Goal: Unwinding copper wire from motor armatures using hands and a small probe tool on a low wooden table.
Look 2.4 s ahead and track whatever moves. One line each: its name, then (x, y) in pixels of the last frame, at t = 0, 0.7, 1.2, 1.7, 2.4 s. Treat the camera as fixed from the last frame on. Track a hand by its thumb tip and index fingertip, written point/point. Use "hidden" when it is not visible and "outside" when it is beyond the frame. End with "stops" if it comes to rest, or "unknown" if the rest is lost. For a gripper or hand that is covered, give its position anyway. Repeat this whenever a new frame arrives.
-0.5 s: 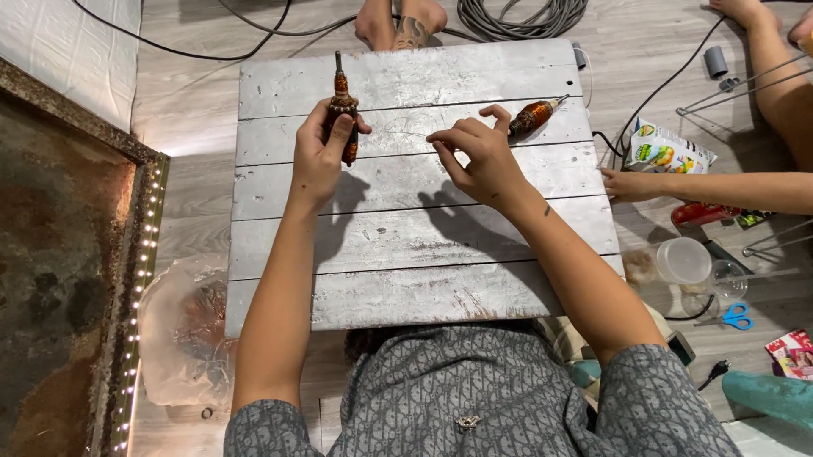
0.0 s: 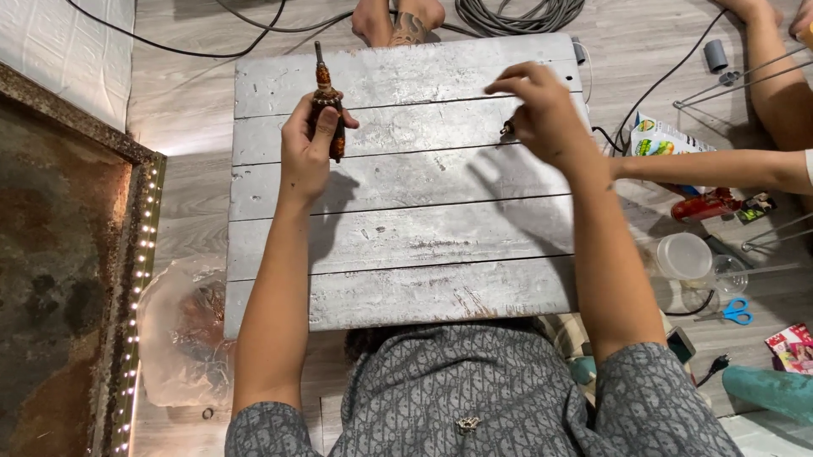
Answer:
copper-wound motor armature: (328, 109) (279, 101) (306, 108) (375, 133) (390, 141)
left hand: (334, 107)/(344, 99) (285, 92)/(296, 87) (310, 106)/(323, 95) (383, 141)/(391, 127) (405, 150)/(410, 128)
right hand: (520, 111)/(487, 95) (535, 138)/(520, 89) (518, 136)/(516, 81) (425, 157)/(419, 148) (429, 178)/(423, 178)

